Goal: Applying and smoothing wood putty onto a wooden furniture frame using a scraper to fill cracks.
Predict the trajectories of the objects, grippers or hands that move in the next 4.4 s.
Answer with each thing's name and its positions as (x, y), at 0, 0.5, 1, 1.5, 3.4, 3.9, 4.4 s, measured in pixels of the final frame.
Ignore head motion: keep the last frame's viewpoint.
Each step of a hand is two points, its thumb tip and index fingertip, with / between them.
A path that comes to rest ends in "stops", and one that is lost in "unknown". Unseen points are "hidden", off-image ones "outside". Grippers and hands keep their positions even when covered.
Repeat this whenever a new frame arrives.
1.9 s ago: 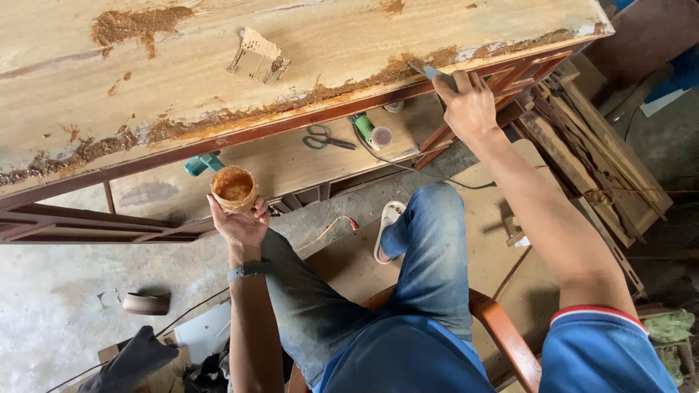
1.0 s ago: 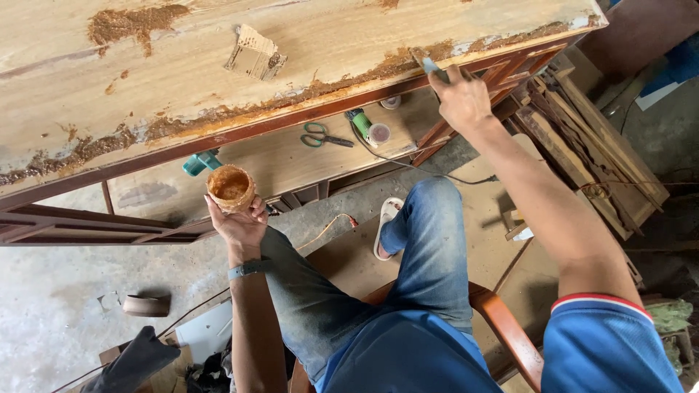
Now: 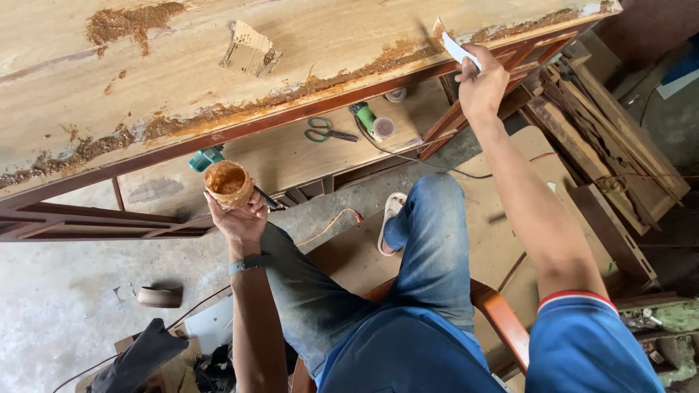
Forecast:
plastic jar of brown wood putty: (228, 183) (229, 183) (229, 184) (228, 185) hidden hidden (251, 185)
flat pale blue putty scraper: (455, 48) (420, 63) (410, 74) (409, 67) outside (598, 33) (594, 9)
right hand: (466, 59)/(462, 47) (451, 90)/(430, 69) (435, 90)/(417, 77) (439, 97)/(411, 73) outside (612, 38)/(601, 33) (578, 44)/(596, 25)

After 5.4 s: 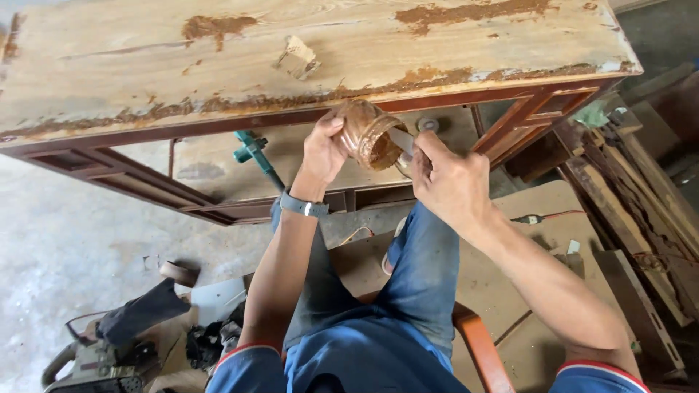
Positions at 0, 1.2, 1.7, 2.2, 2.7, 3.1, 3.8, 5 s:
plastic jar of brown wood putty: (369, 135) (381, 87) (392, 86) (361, 93) (346, 105) (335, 118) (355, 111) hidden
flat pale blue putty scraper: (403, 141) (410, 80) (415, 74) hidden hidden hidden (376, 108) outside
left hand: (339, 119)/(354, 119) (355, 86)/(374, 72) (366, 79)/(389, 82) (350, 76)/(373, 86) (342, 76)/(340, 106) (343, 84)/(338, 101) (348, 80)/(354, 112) unknown
right hand: (418, 149)/(412, 158) (421, 92)/(426, 85) (430, 78)/(438, 57) (366, 71)/(384, 52) (352, 72)/(359, 76) (354, 87)/(346, 96) (381, 110)/(378, 112) outside

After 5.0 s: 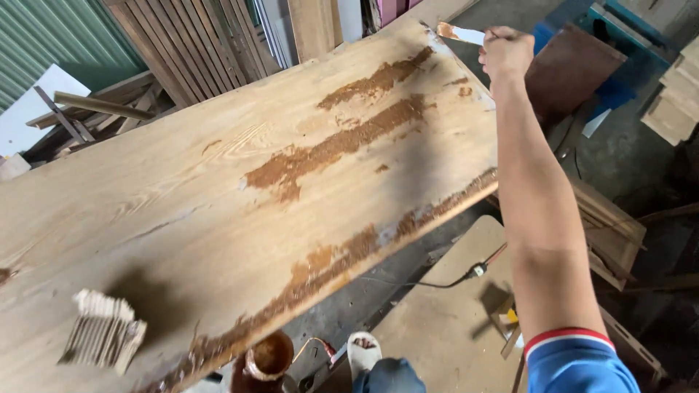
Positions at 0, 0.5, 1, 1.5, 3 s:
plastic jar of brown wood putty: hidden hidden (322, 366) outside (453, 297)
flat pale blue putty scraper: (465, 35) (462, 21) (499, 60) (658, 153) (447, 47)
right hand: (491, 35)/(487, 38) (483, 24)/(477, 25) (511, 58)/(504, 61) (670, 166)/(657, 159) (457, 33)/(463, 40)

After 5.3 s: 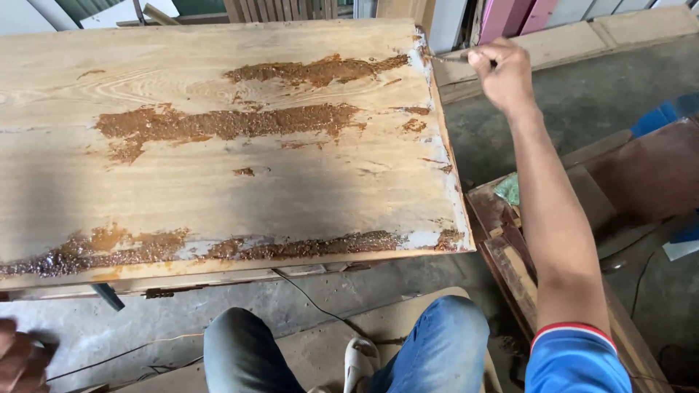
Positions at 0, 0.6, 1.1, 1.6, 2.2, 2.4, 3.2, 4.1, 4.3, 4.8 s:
plastic jar of brown wood putty: hidden (278, 169) (238, 155) (245, 172) (248, 166) (255, 165) (165, 113) (43, 103) (20, 116) (67, 126)
flat pale blue putty scraper: (457, 60) (425, 92) (279, 172) (275, 166) (282, 161) (284, 165) (188, 109) (42, 99) (17, 103) (178, 91)
left hand: (23, 335)/(35, 352) (227, 141)/(269, 155) (202, 119)/(230, 149) (230, 133)/(234, 157) (239, 135)/(238, 155) (243, 132)/(238, 150) (95, 87)/(169, 96) outside/(48, 75) outside/(31, 95) outside/(65, 134)
right hand: (471, 57)/(467, 56) (456, 85)/(452, 89) (307, 169)/(290, 171) (275, 178)/(282, 189) (313, 171)/(297, 176) (309, 172)/(295, 173) (198, 105)/(205, 103) (60, 87)/(66, 85) (41, 95)/(57, 93) (195, 95)/(214, 93)

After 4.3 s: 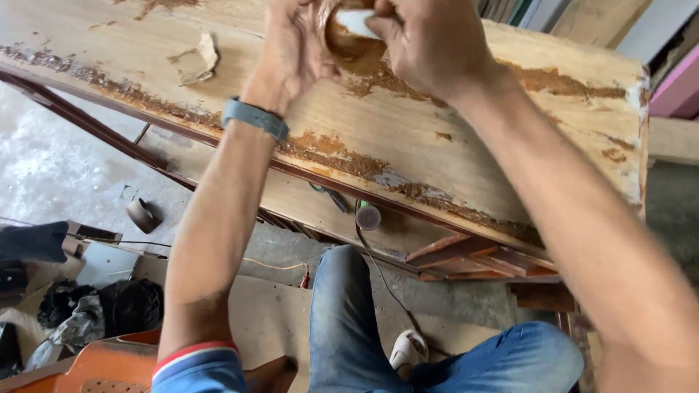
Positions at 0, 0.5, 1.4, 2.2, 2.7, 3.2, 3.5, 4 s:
plastic jar of brown wood putty: (352, 33) (361, 51) (276, 73) (260, 85) (261, 87) (257, 89) (259, 90) (267, 88)
flat pale blue putty scraper: (358, 23) (468, 50) (687, 113) (654, 72) (639, 74) (636, 78) (640, 77) (650, 88)
left hand: outside/(357, 21) (326, 21)/(350, 57) (256, 53)/(274, 82) (247, 60)/(261, 90) (237, 117)/(232, 124) (242, 89)/(255, 97) (247, 78)/(256, 92) (248, 64)/(264, 90)
right hand: (371, 23)/(390, 24) (488, 56)/(484, 61) outside/(694, 118) (676, 89)/(662, 76) (667, 98)/(657, 80) (654, 98)/(653, 83) (656, 98)/(656, 82) (668, 117)/(668, 95)

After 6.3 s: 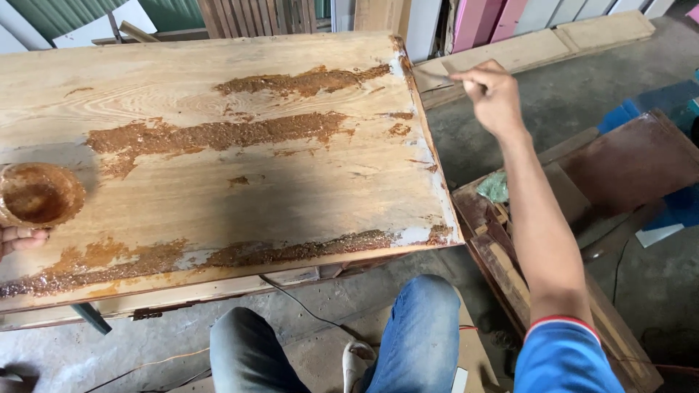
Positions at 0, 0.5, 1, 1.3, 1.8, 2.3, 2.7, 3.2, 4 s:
plastic jar of brown wood putty: (38, 196) (35, 194) (32, 193) (39, 183) (40, 176) (47, 181) (47, 183) (42, 187) (43, 186)
flat pale blue putty scraper: (439, 76) (437, 101) (426, 106) (439, 116) (436, 105) (433, 89) (430, 77) (425, 51) (428, 87)
right hand: (467, 91)/(453, 79) (469, 108)/(453, 100) (453, 118)/(442, 108) (469, 132)/(454, 120) (459, 120)/(446, 106) (458, 99)/(444, 88) (454, 91)/(437, 75) (441, 66)/(433, 50) (450, 103)/(439, 92)

